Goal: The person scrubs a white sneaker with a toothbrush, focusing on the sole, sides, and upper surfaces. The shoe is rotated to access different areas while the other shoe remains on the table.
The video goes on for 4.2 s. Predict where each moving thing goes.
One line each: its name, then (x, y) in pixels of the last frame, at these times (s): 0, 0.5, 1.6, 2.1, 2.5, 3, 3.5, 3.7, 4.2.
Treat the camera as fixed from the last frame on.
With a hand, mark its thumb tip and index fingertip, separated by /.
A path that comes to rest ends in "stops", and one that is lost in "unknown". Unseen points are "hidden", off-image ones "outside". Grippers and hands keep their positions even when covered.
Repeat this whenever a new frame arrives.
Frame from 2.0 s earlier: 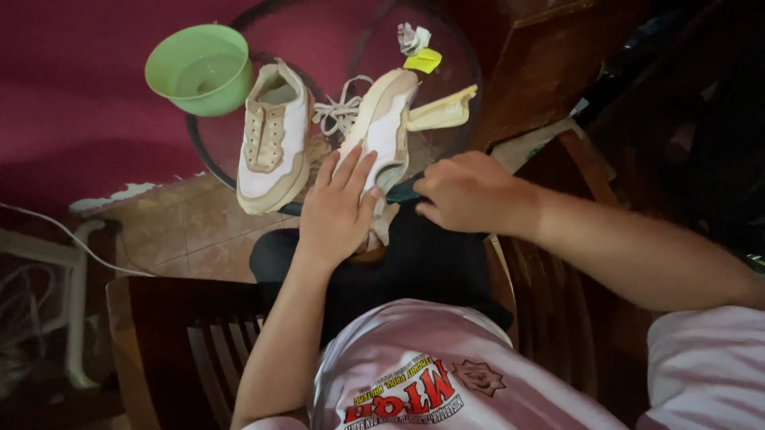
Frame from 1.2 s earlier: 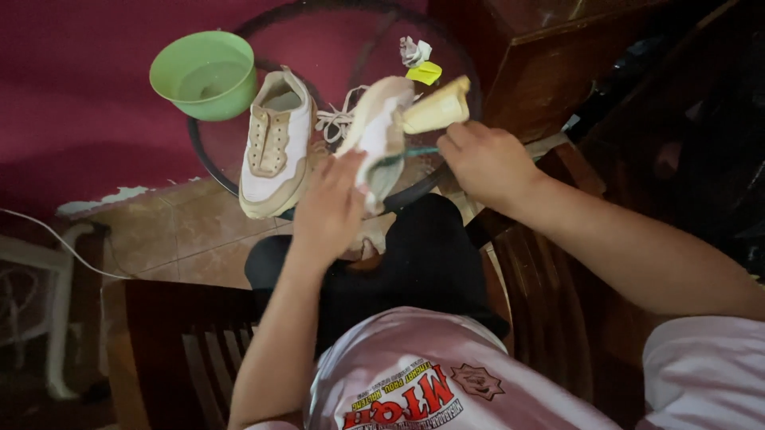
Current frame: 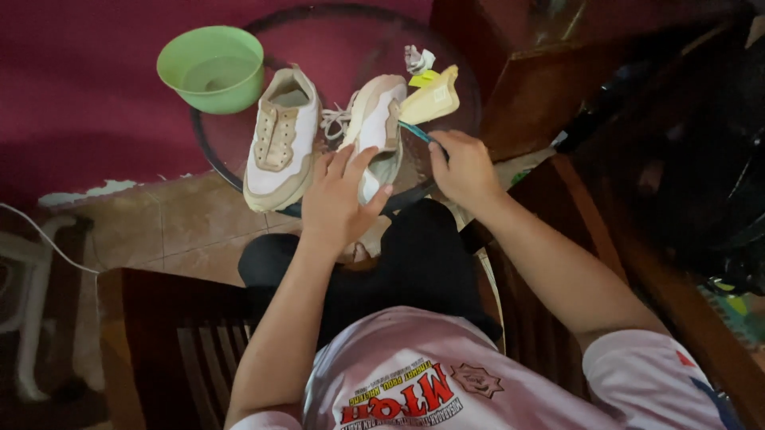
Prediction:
white and beige sneaker: (375, 135) (373, 133) (369, 136) (367, 136) (362, 135) (373, 149) (361, 156) (361, 156) (369, 157)
blue toothbrush: (421, 135) (417, 142) hidden (419, 130) (437, 140) (442, 63) (379, 80) (369, 84) (370, 112)
left hand: (390, 189)/(374, 147) (386, 186)/(370, 144) (389, 189)/(370, 149) (393, 201)/(362, 142) (369, 203)/(348, 137) (381, 213)/(335, 149) (355, 150)/(352, 122) (343, 128)/(347, 119) (347, 123)/(349, 112)
right hand: (431, 140)/(427, 138) (430, 152)/(425, 152) (411, 150)/(418, 150) (437, 131)/(428, 130) (461, 148)/(454, 139) (425, 109)/(437, 103) (361, 146)/(397, 94) (365, 152)/(389, 96) (392, 133)/(376, 115)

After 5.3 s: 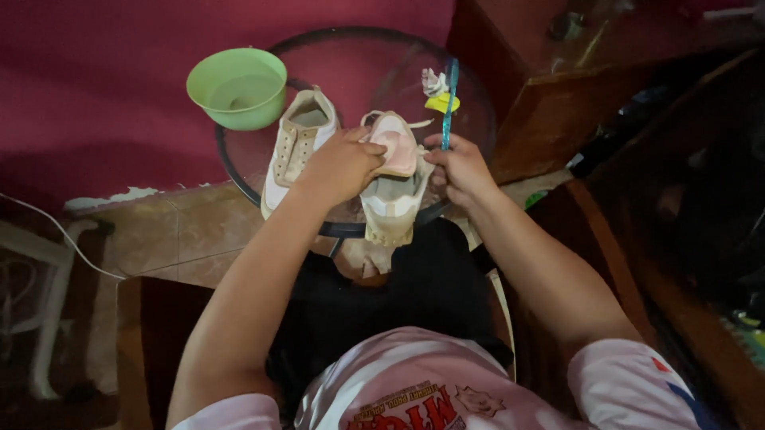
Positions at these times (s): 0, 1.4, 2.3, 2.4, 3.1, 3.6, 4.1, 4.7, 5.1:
blue toothbrush: (449, 105) (440, 92) (419, 96) (417, 98) (404, 109) (400, 119) (371, 138) (373, 151) (366, 135)
left hand: (381, 169)/(380, 166) (381, 172)/(378, 169) (386, 172)/(387, 165) (386, 172)/(387, 168) (381, 179)/(399, 161) (377, 164)/(389, 159) (372, 158)/(375, 145) (365, 156)/(367, 157) (382, 156)/(378, 148)
right hand: (426, 157)/(427, 143) (424, 148)/(423, 142) (421, 148)/(413, 140) (421, 149)/(412, 142) (419, 150)/(416, 150) (418, 150)/(417, 146) (408, 157)/(401, 153) (407, 161)/(392, 158) (403, 160)/(395, 154)

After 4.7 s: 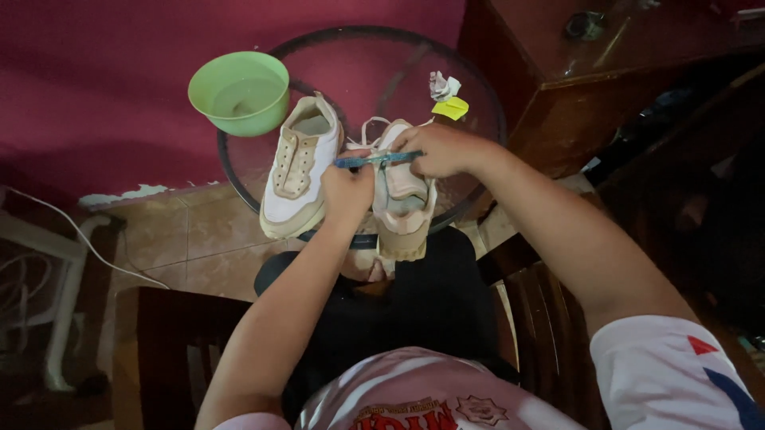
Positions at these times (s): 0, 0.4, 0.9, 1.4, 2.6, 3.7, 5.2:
white and beige sneaker: (403, 189) (405, 187) (402, 185) (392, 184) (394, 181) (375, 173) (362, 193)
blue toothbrush: (378, 159) (371, 142) (414, 133) (438, 139) (455, 156) (418, 193) (439, 116)
left hand: (369, 165)/(371, 165) (386, 166)/(383, 156) (422, 235)/(368, 181) (381, 223)/(351, 182) (396, 229)/(351, 177) (365, 207)/(324, 201) (373, 259)/(364, 238)
right hand: (413, 170)/(398, 166) (409, 169)/(401, 162) (418, 164)/(418, 161) (465, 153)/(456, 160) (484, 177)/(475, 173) (450, 207)/(446, 201) (467, 132)/(462, 128)

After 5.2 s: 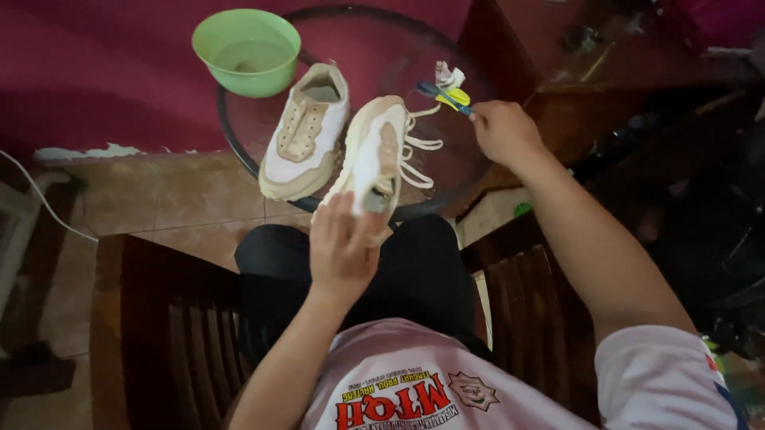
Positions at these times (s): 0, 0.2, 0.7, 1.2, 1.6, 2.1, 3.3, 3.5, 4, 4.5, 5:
white and beige sneaker: (372, 161) (369, 164) (371, 171) (376, 169) (377, 170) (380, 176) (381, 167) (377, 169) (375, 163) (378, 174) (367, 176)
blue toothbrush: (448, 100) (402, 133) (402, 127) (444, 108) (417, 111) (422, 127) (396, 170) (431, 120) (438, 121) (443, 126) (418, 180)
left hand: (375, 229)/(369, 207) (372, 218)/(393, 202) (386, 221)/(390, 212) (388, 225)/(389, 218) (381, 228)/(395, 217) (396, 248)/(395, 225) (373, 245)/(391, 222) (372, 243)/(389, 220) (373, 240)/(377, 207) (350, 212)/(323, 190) (322, 195)/(308, 187)
right hand: (474, 119)/(468, 115) (438, 141)/(425, 130) (442, 126)/(427, 122) (474, 126)/(467, 121) (451, 132)/(433, 115) (458, 145)/(445, 131) (441, 183)/(414, 164) (468, 143)/(455, 127) (460, 144)/(449, 131) (470, 150)/(456, 138) (446, 199)/(439, 185)

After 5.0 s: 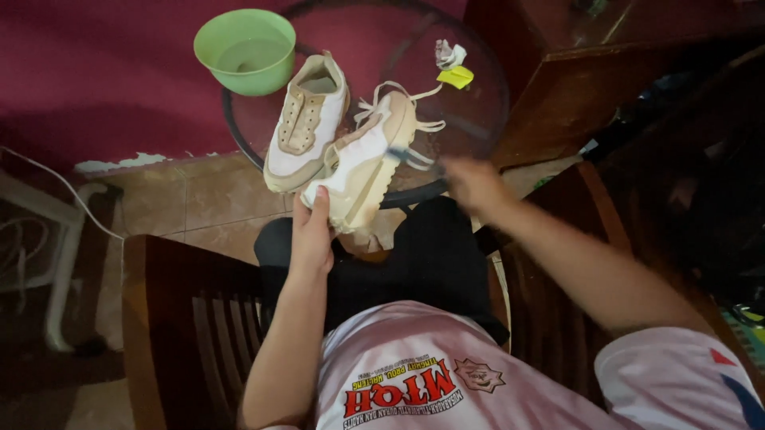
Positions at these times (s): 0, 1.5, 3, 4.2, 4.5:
white and beige sneaker: (365, 161) (367, 158) (380, 156) (391, 163) (388, 160)
blue toothbrush: (420, 162) (389, 204) (432, 133) (384, 182) (374, 209)
left hand: (320, 182)/(309, 176) (339, 179)/(319, 172) (336, 184)/(332, 175) (378, 213)/(355, 164) (378, 215)/(354, 167)
right hand: (449, 180)/(441, 166) (433, 203)/(415, 188) (453, 158)/(446, 141) (422, 193)/(403, 177) (425, 214)/(399, 200)

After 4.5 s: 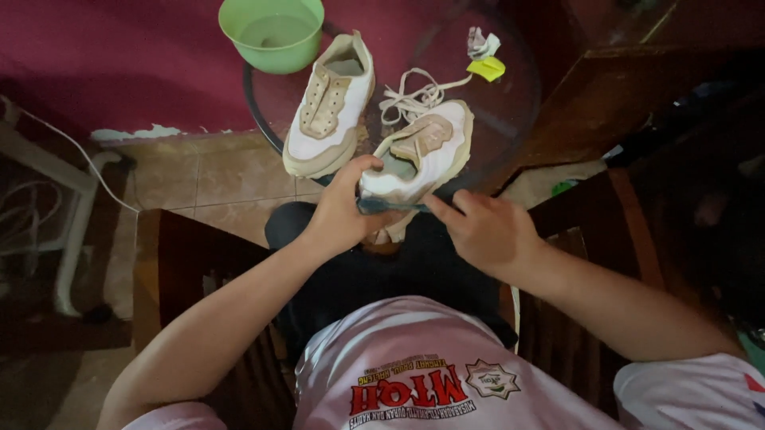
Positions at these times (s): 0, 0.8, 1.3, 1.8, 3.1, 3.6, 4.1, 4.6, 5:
white and beige sneaker: (418, 155) (407, 161) (409, 173) (406, 166) (402, 162) (414, 152) (419, 149) (416, 143) (411, 144)
blue toothbrush: (398, 205) (414, 182) (420, 172) (421, 172) (428, 156) (430, 160) (433, 160) (423, 174) (427, 166)
left hand: (403, 212)/(382, 160) (399, 219)/(379, 161) (383, 230)/(376, 156) (390, 218)/(375, 159) (388, 212)/(372, 152) (390, 184)/(366, 154) (381, 185)/(356, 162) (370, 175)/(348, 164) (360, 177)/(352, 164)
right hand: (451, 214)/(425, 198) (460, 192)/(434, 177) (457, 188)/(440, 175) (454, 188)/(439, 175) (468, 180)/(454, 162) (464, 186)/(453, 178) (467, 181)/(458, 165) (459, 192)/(443, 180) (457, 189)/(447, 175)

